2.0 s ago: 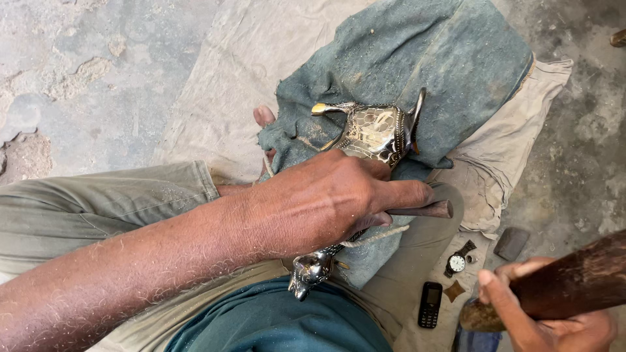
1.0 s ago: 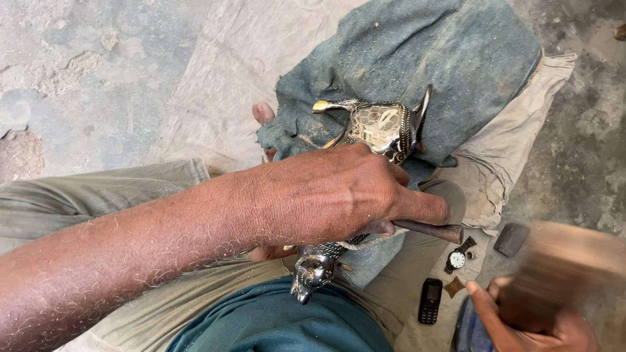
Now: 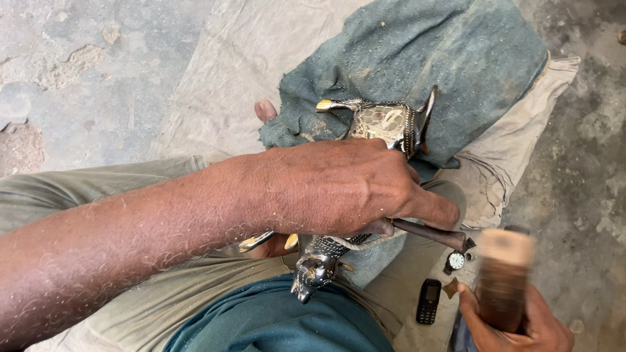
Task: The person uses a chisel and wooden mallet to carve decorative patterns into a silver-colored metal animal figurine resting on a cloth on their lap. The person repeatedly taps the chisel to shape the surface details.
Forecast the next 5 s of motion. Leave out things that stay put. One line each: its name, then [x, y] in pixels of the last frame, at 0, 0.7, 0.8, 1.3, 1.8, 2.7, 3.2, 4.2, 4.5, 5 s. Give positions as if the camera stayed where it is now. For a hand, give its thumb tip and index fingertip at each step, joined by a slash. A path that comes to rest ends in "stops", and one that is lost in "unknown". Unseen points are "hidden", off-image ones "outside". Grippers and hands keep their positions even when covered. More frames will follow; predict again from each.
metal chisel: [428, 232] [410, 155] [411, 158] [404, 163] [408, 165] [413, 170] [424, 176] [425, 175] [424, 177] [426, 181]
wooden mallet stick: [503, 282] [444, 253] [479, 238] [552, 188] [552, 169] [554, 218] [565, 227] [570, 207] [581, 202] [548, 206]
left hand: [398, 236]/[464, 221] [392, 193]/[404, 147] [392, 196]/[390, 159] [386, 200]/[408, 143] [394, 198]/[410, 151] [393, 201]/[415, 154] [401, 209]/[428, 162] [398, 212]/[428, 166] [395, 212]/[431, 161] [397, 214]/[436, 165]
right hand: [473, 297]/[499, 277] [425, 269]/[431, 252] [446, 266]/[457, 250] [490, 242]/[502, 213] [508, 228]/[517, 193] [505, 237]/[534, 201] [508, 248]/[532, 214] [511, 264]/[524, 234] [519, 256]/[531, 225] [513, 270]/[516, 236]

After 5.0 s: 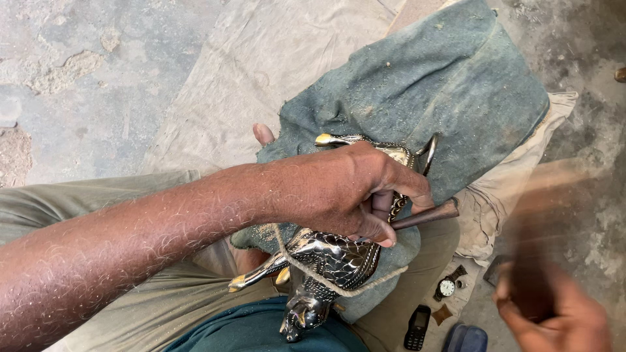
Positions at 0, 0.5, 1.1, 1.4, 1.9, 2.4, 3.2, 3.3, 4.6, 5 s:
metal chisel: [423, 216] [397, 187] [399, 193] [402, 196] [403, 195] [407, 200] [416, 210] [421, 211] [365, 98] [336, 137]
wooden mallet stick: [540, 240] [534, 196] [477, 200] [510, 187] [487, 205] [523, 194] [556, 257] [531, 224] [485, 265] [497, 254]
left hand: [392, 249]/[433, 200] [384, 231]/[397, 179] [385, 226]/[403, 182] [385, 228]/[408, 180] [382, 225]/[403, 177] [387, 231]/[410, 184] [397, 242]/[425, 194] [396, 245]/[423, 198] [347, 177]/[347, 142] [335, 177]/[335, 148]
right hand: [503, 301]/[507, 267] [497, 268]/[504, 244] [482, 254]/[485, 227] [486, 255]/[489, 233] [497, 263]/[496, 238] [500, 251]/[510, 227] [500, 282]/[513, 253] [503, 289]/[511, 255] [435, 291]/[450, 266] [461, 289]/[462, 256]

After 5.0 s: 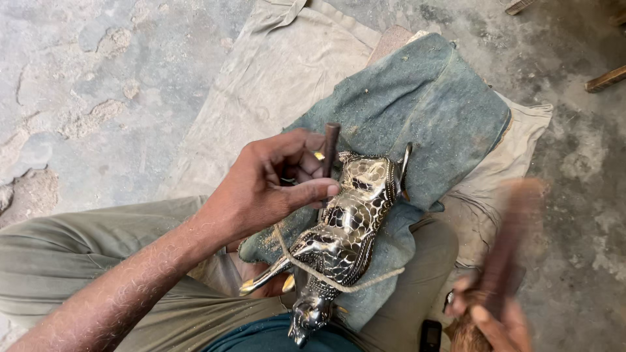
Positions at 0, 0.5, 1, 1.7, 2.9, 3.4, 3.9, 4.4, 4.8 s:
metal chisel: [329, 156] [387, 186] [410, 204] [413, 210] [423, 212] [418, 206] [414, 209] [418, 214] [421, 216]
wooden mallet stick: [501, 264] [516, 264] [585, 264] [480, 198] [615, 226] outside [527, 226] [528, 222] [509, 230]
left hand: [330, 192]/[329, 166] [373, 219]/[379, 191] [392, 239]/[404, 197] [391, 245]/[407, 206] [402, 246]/[423, 200] [399, 238]/[421, 189] [391, 242]/[418, 195] [400, 244]/[428, 197] [397, 245]/[433, 196]
right hand: [470, 303]/[467, 269] [475, 304]/[485, 278] [515, 291]/[530, 262] [503, 262]/[508, 233] [580, 318]/[589, 279] [554, 318]/[568, 293] [526, 291]/[530, 261] [519, 297]/[522, 270] [511, 297]/[514, 275]

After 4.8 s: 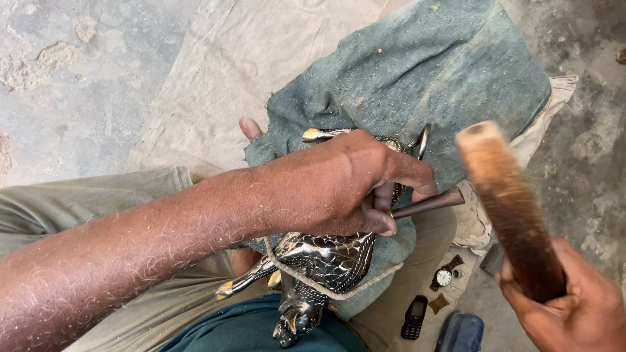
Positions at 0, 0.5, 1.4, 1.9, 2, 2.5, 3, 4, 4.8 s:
metal chisel: [426, 204] [427, 204] [430, 201] [383, 141] [393, 148] [407, 159] [408, 160] [417, 173] [420, 174]
wooden mallet stick: [511, 213] [583, 253] [576, 286] [494, 327] [507, 310] [553, 265] [593, 166] [546, 175] [585, 183]
left hand: [397, 235]/[443, 182] [394, 235]/[433, 194] [393, 232]/[426, 192] [368, 178]/[387, 133] [375, 187]/[394, 139] [389, 196]/[406, 136] [390, 197]/[402, 160] [392, 211]/[418, 165] [393, 211]/[417, 169]
right hand: [502, 279]/[509, 259] [517, 287]/[533, 263] [524, 285]/[537, 254] [409, 294]/[441, 280] [385, 286]/[409, 269] [487, 262]/[519, 241] [511, 235]/[533, 197] [508, 247]/[529, 200] [509, 253]/[525, 212]

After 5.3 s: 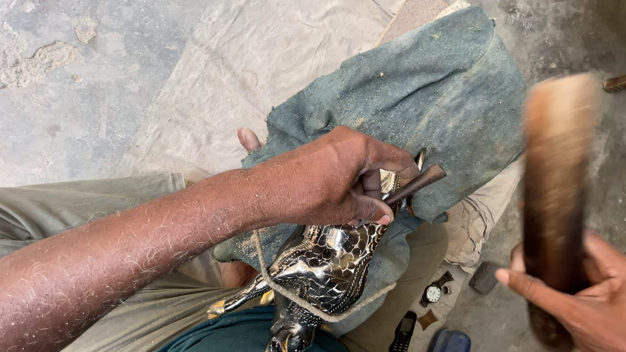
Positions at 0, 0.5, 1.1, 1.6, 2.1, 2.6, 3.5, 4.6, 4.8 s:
metal chisel: [413, 187] [416, 188] [414, 186] [416, 185] [415, 182] [420, 187] [378, 163] [366, 165] [377, 149]
wooden mallet stick: [558, 210] [510, 220] [577, 209] [514, 222] [523, 207] [541, 211] [600, 115] [592, 60] [587, 66]
left hand: [387, 225]/[414, 172] [386, 222]/[405, 187] [388, 222]/[415, 165] [389, 224]/[418, 177] [389, 219]/[418, 169] [393, 222]/[429, 161] [376, 201]/[371, 166] [369, 209]/[350, 194] [383, 201]/[366, 177]
right hand: [506, 272]/[526, 240] [509, 269]/[522, 219] [515, 270]/[539, 239] [511, 275]/[527, 227] [518, 274]/[542, 256] [524, 280]/[547, 264] [538, 189]/[555, 187] [527, 152]/[520, 113] [546, 181]/[551, 153]

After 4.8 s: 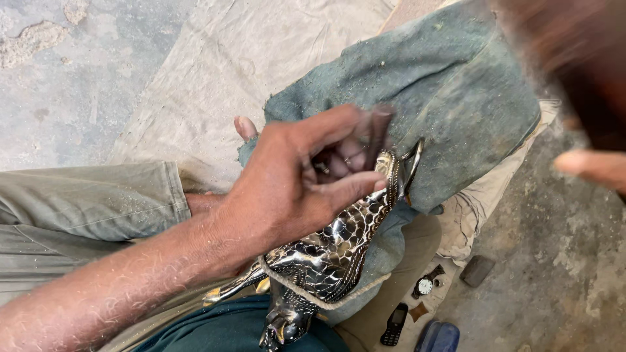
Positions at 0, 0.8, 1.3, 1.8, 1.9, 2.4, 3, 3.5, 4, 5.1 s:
metal chisel: [376, 140] [410, 177] [412, 176] [387, 103] [370, 122] [408, 155] [416, 167] [418, 172] [422, 174] [434, 187]
wooden mallet stick: [582, 64] [592, 232] [589, 267] [511, 242] [460, 254] [494, 250] [604, 268] [542, 178] [543, 191] [591, 270]
left hand: [380, 192]/[363, 168] [385, 215]/[414, 163] [382, 210]/[403, 165] [374, 153]/[382, 104] [366, 164]/[358, 140] [392, 193]/[397, 154] [402, 206]/[418, 156] [400, 210]/[418, 157] [399, 211]/[417, 163] [405, 215]/[439, 165]
right hand: [538, 177]/[543, 149] [527, 255]/[547, 225] [543, 247]/[572, 216] [468, 269]/[484, 249] [430, 272]/[443, 259] [452, 282]/[472, 256] [543, 266]/[578, 239] [559, 246]/[562, 211] [553, 263]/[564, 228] [532, 270]/[562, 244]

